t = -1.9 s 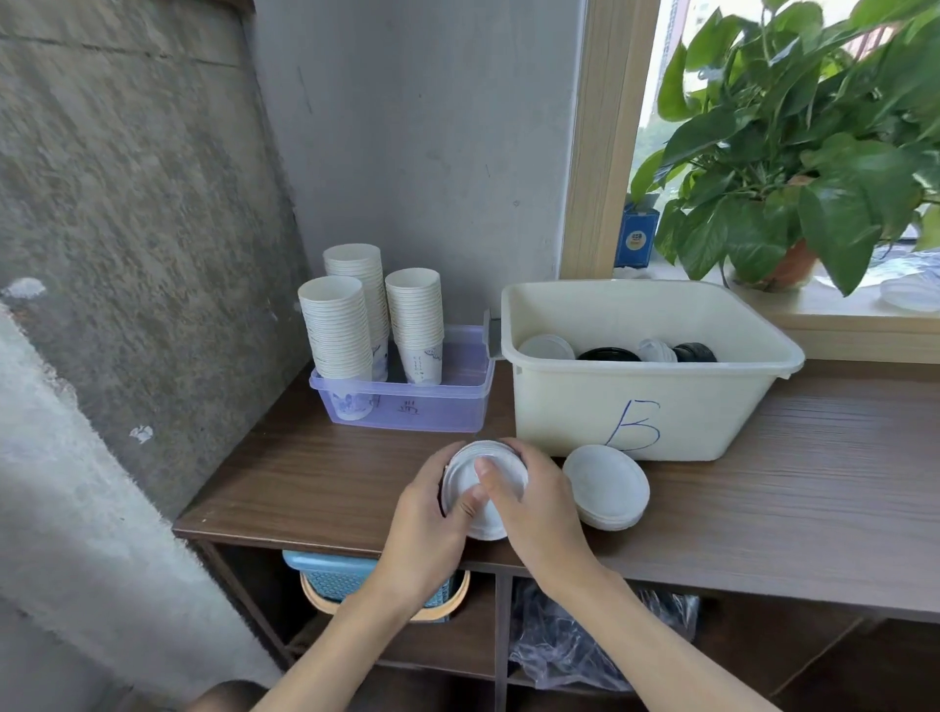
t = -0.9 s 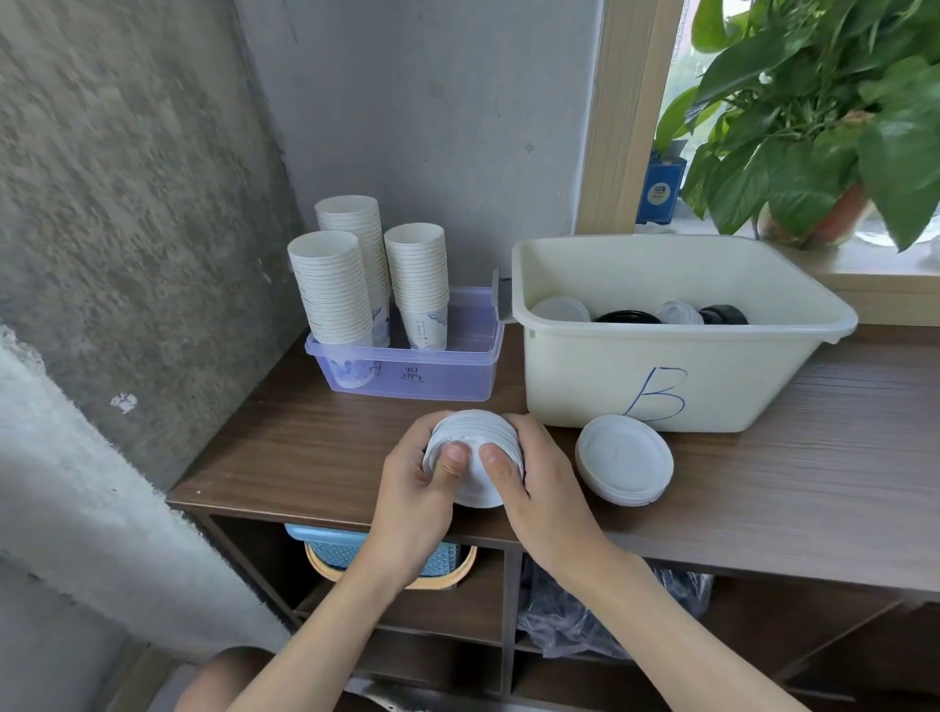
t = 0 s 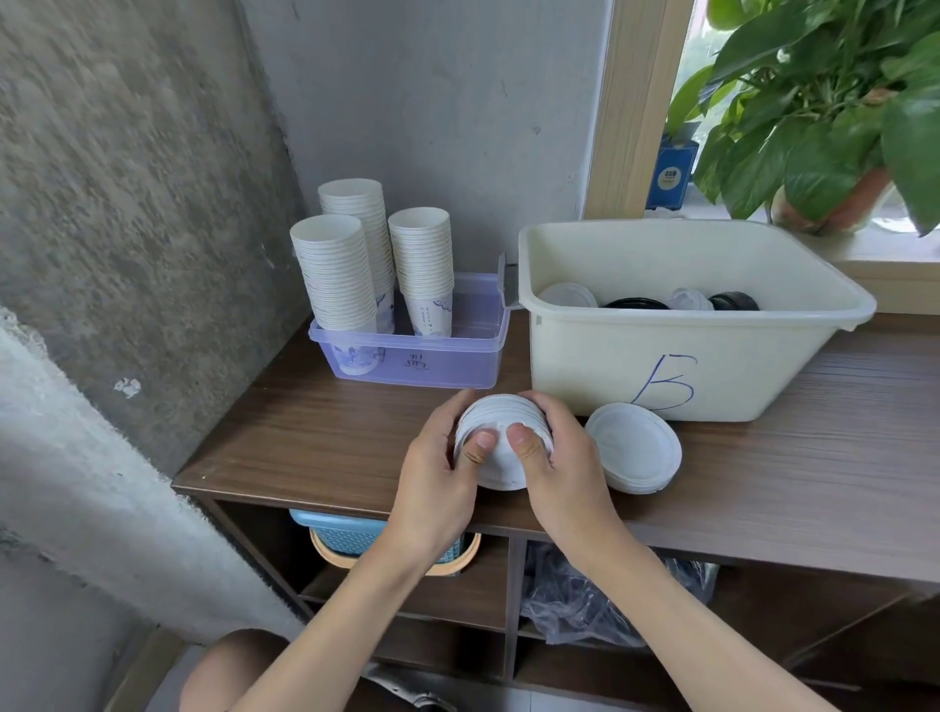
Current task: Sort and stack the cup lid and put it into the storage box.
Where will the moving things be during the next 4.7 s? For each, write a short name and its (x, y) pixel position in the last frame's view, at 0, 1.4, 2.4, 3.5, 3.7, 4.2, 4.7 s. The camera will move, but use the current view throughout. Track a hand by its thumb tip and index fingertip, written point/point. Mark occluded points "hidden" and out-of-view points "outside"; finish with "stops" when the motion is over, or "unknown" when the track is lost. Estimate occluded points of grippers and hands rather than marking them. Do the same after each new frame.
stack of white cup lids: (502, 440) (501, 447) (501, 443) (537, 445) (540, 440) (554, 444) (551, 450)
short stack of white cup lids: (633, 448) (633, 448) (633, 448) (599, 424) (591, 420) hidden hidden
left hand: (492, 425)/(488, 395) (475, 441)/(491, 412) (473, 437)/(489, 418) (547, 428)/(539, 407) (542, 426)/(531, 403) (553, 430)/(536, 393) (537, 444)/(533, 400)
right hand: (509, 425)/(509, 397) (509, 433)/(509, 415) (503, 425)/(505, 404) (597, 421)/(597, 388) (597, 419)/(589, 388) (552, 447)/(572, 391) (557, 441)/(559, 393)

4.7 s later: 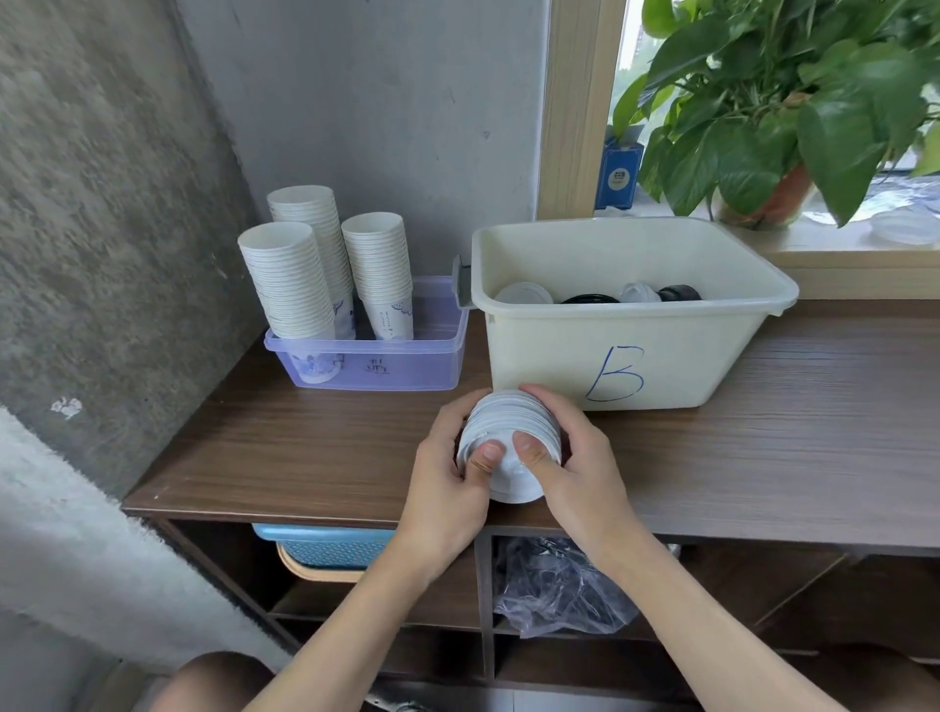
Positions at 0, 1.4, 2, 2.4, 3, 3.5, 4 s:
stack of white cup lids: (510, 445) (487, 433) (493, 442) (496, 446) (495, 435) stops
left hand: (496, 440)/(491, 397) (478, 427)/(473, 400) (479, 430)/(478, 398) (477, 440)/(483, 408) (488, 418)/(477, 382) (484, 445)/(494, 399) (507, 423)/(482, 399)
right hand: (513, 435)/(514, 388) (494, 425)/(505, 381) (494, 431)/(499, 395) (495, 438)/(504, 405) (503, 428)/(509, 384) (505, 444)/(508, 400) (493, 431)/(507, 386)

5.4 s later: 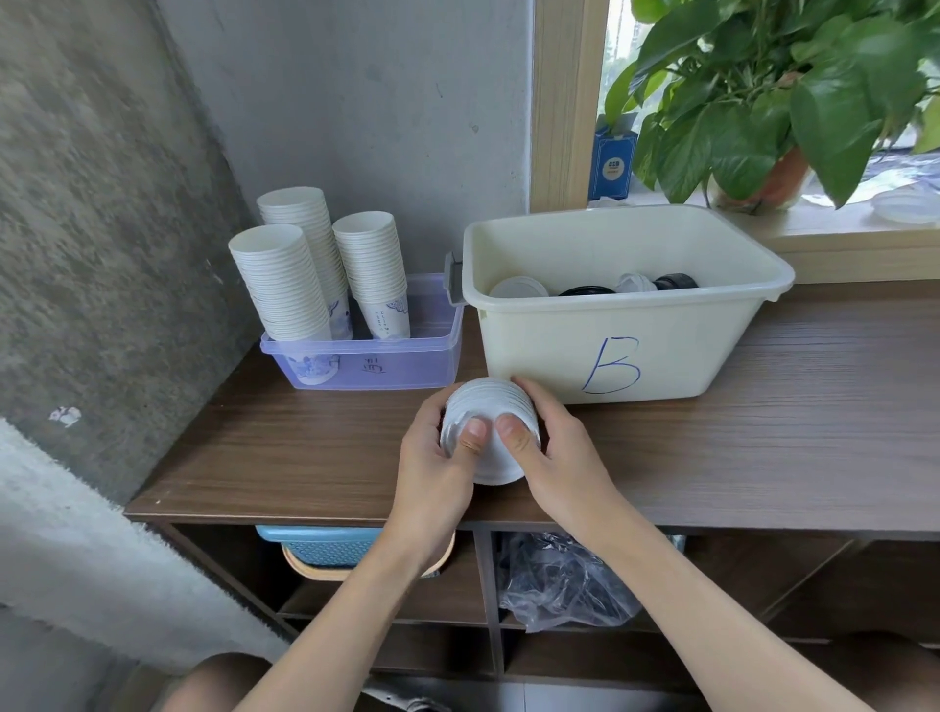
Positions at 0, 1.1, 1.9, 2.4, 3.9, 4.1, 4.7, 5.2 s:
stack of white cup lids: (491, 429) (497, 438) (453, 245) (433, 248) (477, 439) (493, 439) (508, 434) (510, 437)
small batch of white cup lids: (519, 289) (519, 289) (519, 289) (522, 285) (500, 380) hidden hidden hidden
left hand: (488, 407)/(475, 388) (501, 420)/(489, 392) (444, 216)/(460, 221) (423, 232)/(448, 229) (482, 429)/(470, 391) (497, 431)/(475, 388) (512, 456)/(487, 388) (515, 463)/(487, 387)
right hand: (496, 414)/(496, 382) (498, 415)/(495, 396) (523, 270)/(530, 252) (537, 282)/(529, 278) (523, 407)/(505, 377) (484, 451)/(503, 385) (495, 441)/(528, 367) (513, 423)/(523, 391)

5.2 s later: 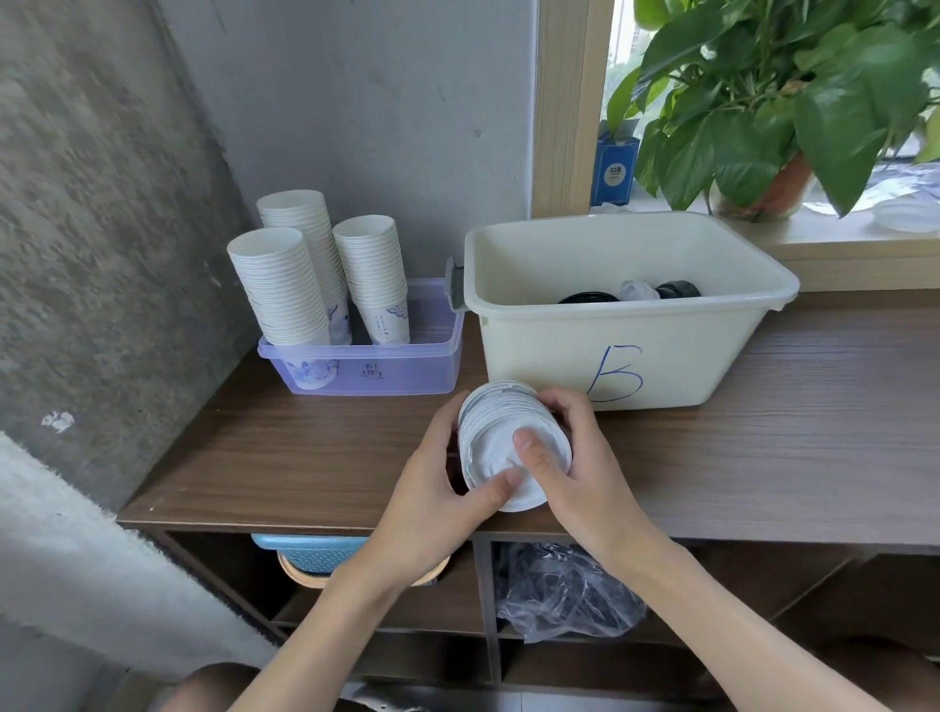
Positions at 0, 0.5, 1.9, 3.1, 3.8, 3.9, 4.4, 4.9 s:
left hand: (516, 472)/(488, 394) (519, 461)/(493, 399) (493, 443)/(474, 401) (495, 448)/(486, 392) (492, 462)/(502, 391) (488, 464)/(500, 396) (486, 451)/(500, 400) (513, 442)/(493, 386)
right hand: (515, 432)/(525, 399) (530, 429)/(533, 407) (495, 447)/(506, 391) (494, 455)/(508, 394) (511, 455)/(517, 396) (513, 457)/(516, 398) (505, 452)/(515, 406) (499, 449)/(515, 392)

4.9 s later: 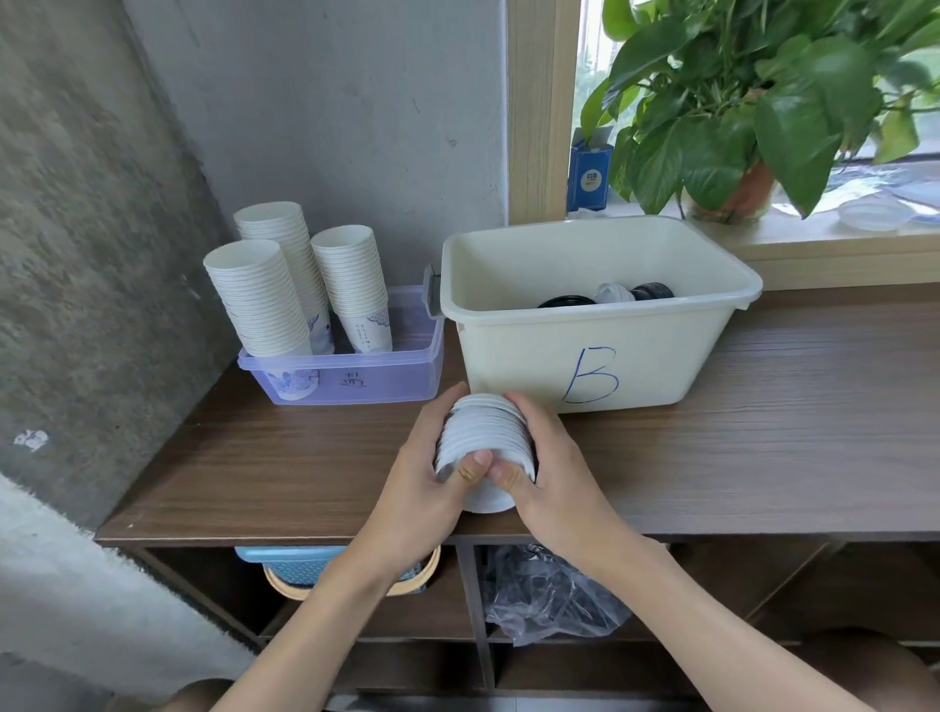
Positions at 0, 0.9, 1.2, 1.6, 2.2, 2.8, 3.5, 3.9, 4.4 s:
stack of white cup lids: (485, 449) (492, 441) (486, 437) (464, 435) (499, 440) (498, 444) (476, 438) (487, 443) (479, 434)
left hand: (491, 445)/(472, 391) (457, 413)/(479, 382) (409, 405)/(470, 397) (395, 413)/(453, 403) (475, 395)/(493, 385) (439, 414)/(485, 409) (413, 417)/(459, 401) (412, 399)/(472, 386) (408, 397)/(467, 387)
right hand: (479, 453)/(494, 396) (485, 441)/(516, 384) (475, 438)/(508, 381) (485, 397)/(488, 383) (539, 385)/(511, 406) (479, 421)/(495, 395) (463, 441)/(480, 388) (469, 445)/(494, 393) (458, 432)/(497, 375)

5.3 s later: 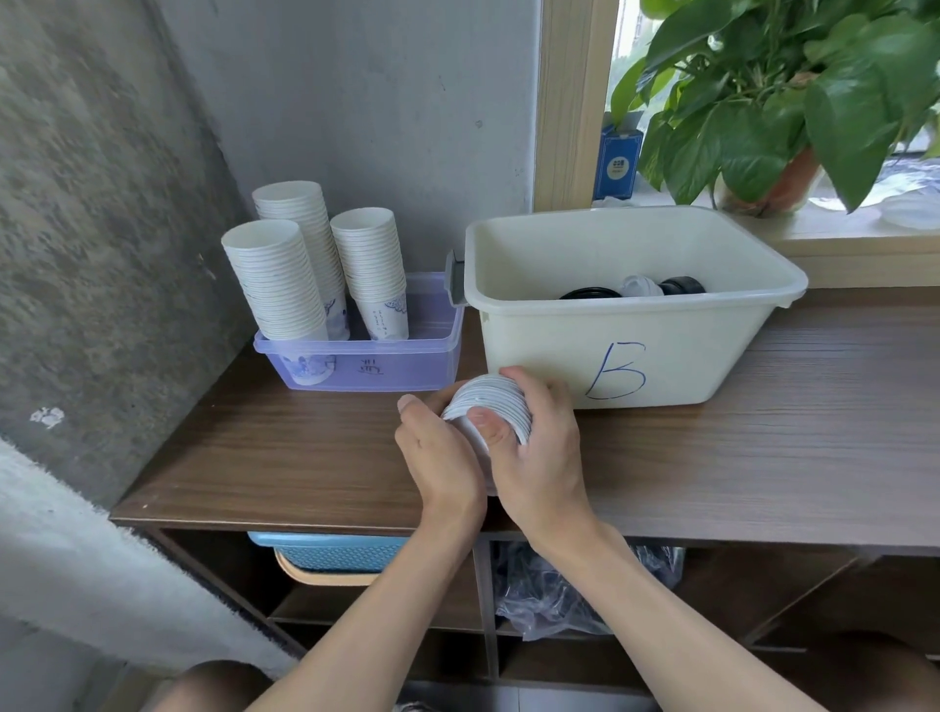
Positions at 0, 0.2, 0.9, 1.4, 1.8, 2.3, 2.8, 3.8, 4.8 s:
stack of white cup lids: (486, 420) (487, 423) (486, 435) (491, 437) (481, 436) (502, 431) (499, 437) (497, 436) (518, 319)
left hand: (416, 396)/(467, 402) (409, 403)/(477, 398) (486, 425)/(485, 394) (483, 437)/(483, 393) (472, 424)/(471, 390) (500, 436)/(477, 379) (481, 452)/(498, 391) (485, 451)/(492, 384) (517, 301)/(509, 266)
right hand: (479, 397)/(497, 368) (473, 401)/(495, 375) (492, 424)/(488, 392) (491, 433)/(496, 385) (479, 421)/(484, 383) (495, 440)/(513, 379) (500, 451)/(510, 386) (500, 445)/(506, 389) (548, 289)/(530, 256)

